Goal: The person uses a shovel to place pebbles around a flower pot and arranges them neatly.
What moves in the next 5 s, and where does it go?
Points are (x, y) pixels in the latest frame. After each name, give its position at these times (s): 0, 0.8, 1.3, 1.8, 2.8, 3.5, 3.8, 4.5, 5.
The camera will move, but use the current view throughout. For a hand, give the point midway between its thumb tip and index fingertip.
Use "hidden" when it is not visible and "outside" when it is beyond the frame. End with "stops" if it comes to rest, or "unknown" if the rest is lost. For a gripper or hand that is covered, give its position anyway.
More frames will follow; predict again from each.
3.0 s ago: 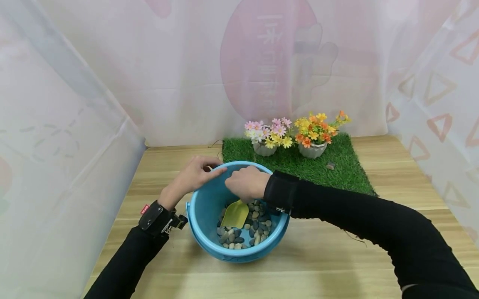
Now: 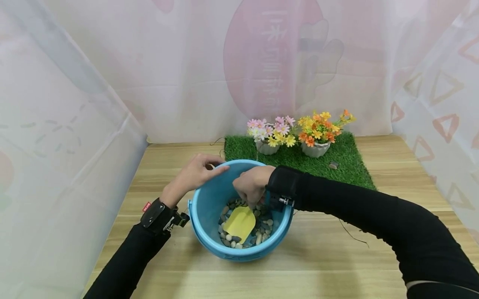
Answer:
small bunch of gray and brown pebbles: hidden hidden hidden hidden hidden (246, 247) (242, 247) (232, 242) (229, 234)
right hand: (245, 207) (245, 210) (244, 209) (243, 209) (246, 208) (246, 209) (246, 208) (247, 203) (253, 198)

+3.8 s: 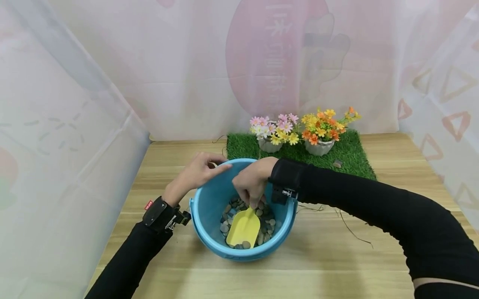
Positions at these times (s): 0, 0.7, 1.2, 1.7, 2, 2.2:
yellow toy shovel: (245, 224) (240, 220) (242, 214) (249, 203) (256, 193) (263, 186)
small bunch of gray and brown pebbles: (243, 246) (233, 241) (230, 233) (235, 221) (240, 208) (245, 200)
right hand: (247, 207) (248, 203) (254, 198) (265, 190) (274, 184) (280, 180)

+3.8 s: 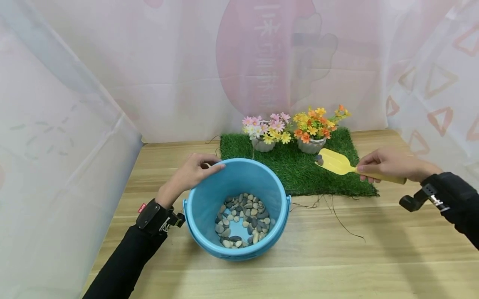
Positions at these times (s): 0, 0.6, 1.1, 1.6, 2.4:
yellow toy shovel: hidden (345, 174) (343, 175) (337, 171) (335, 168)

